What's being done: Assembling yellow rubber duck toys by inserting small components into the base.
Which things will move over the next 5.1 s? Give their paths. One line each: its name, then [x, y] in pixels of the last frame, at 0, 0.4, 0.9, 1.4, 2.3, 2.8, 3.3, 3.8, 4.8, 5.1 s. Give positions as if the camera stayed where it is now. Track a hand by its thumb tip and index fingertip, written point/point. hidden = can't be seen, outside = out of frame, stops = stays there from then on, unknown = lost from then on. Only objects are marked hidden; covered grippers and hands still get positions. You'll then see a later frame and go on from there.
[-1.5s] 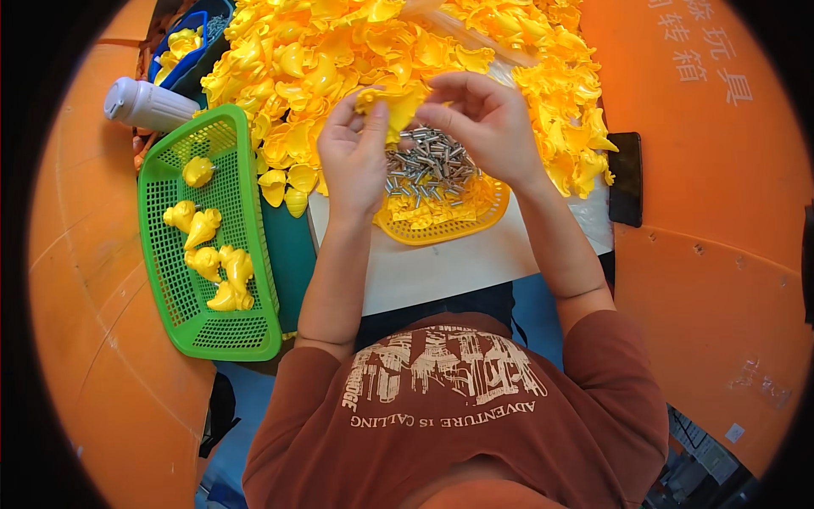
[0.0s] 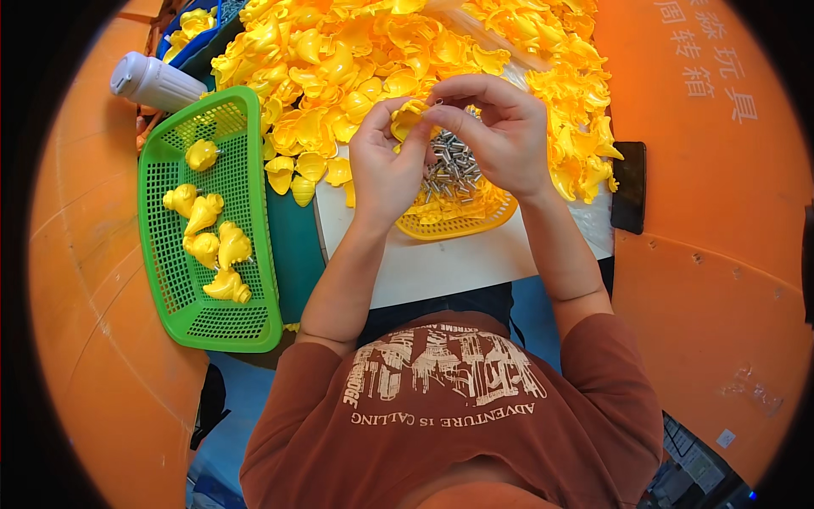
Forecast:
large yellow toy shell half: [410, 118] [423, 133] [337, 101] [363, 110] [404, 123] [407, 125] [385, 109] [238, 121] [367, 104] [365, 104]
silver metal pin: [436, 103] [375, 91] [312, 84] [345, 89] [389, 94] [394, 94] [365, 90] [207, 128] [341, 93] [348, 91]
tiny yellow plastic insert: hidden hidden hidden [417, 182] [412, 106] [411, 107] hidden hidden hidden hidden
small ridged yellow shell piece: hidden hidden hidden hidden hidden hidden hidden hidden [422, 113] [377, 108]
left hand: [431, 120]/[421, 107] [433, 136]/[428, 114] [349, 93]/[336, 83] [383, 102]/[371, 93] [406, 112]/[411, 102] [410, 118]/[417, 106] [383, 110]/[387, 98] [243, 116]/[230, 110] [391, 103]/[362, 85] [318, 103]/[363, 78]
right hand: [438, 118]/[437, 94] [427, 109]/[427, 89] [423, 198]/[428, 193] [431, 187]/[433, 181] [434, 109]/[437, 98] [430, 115]/[426, 106] [396, 101]/[387, 80] [311, 170]/[318, 162] [429, 125]/[425, 113] [398, 129]/[396, 121]

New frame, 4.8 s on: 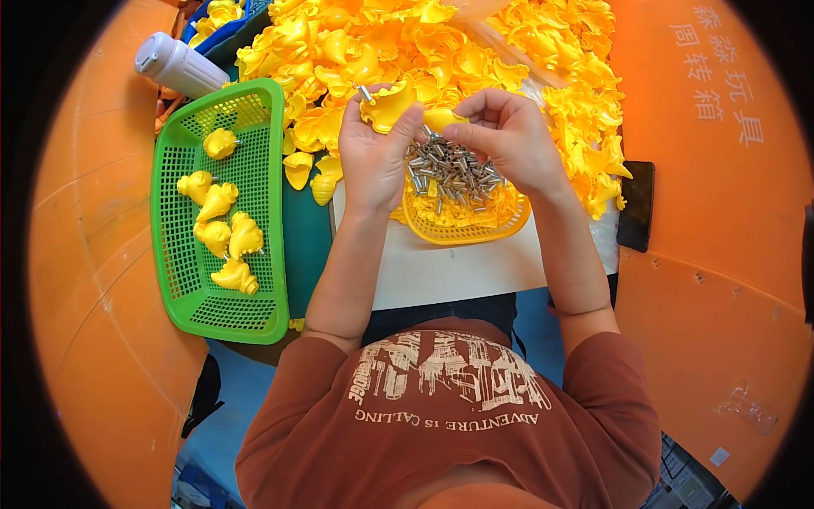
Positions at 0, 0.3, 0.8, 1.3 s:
small ridged yellow shell piece: [443, 120] [401, 112] [390, 117] [388, 125]
left hand: [414, 108]/[387, 88] [343, 102]/[388, 82] [353, 104]/[392, 82] [356, 107]/[398, 83]
right hand: [449, 132]/[446, 121] [420, 133]/[418, 125] [407, 133]/[406, 125] [405, 140]/[405, 135]

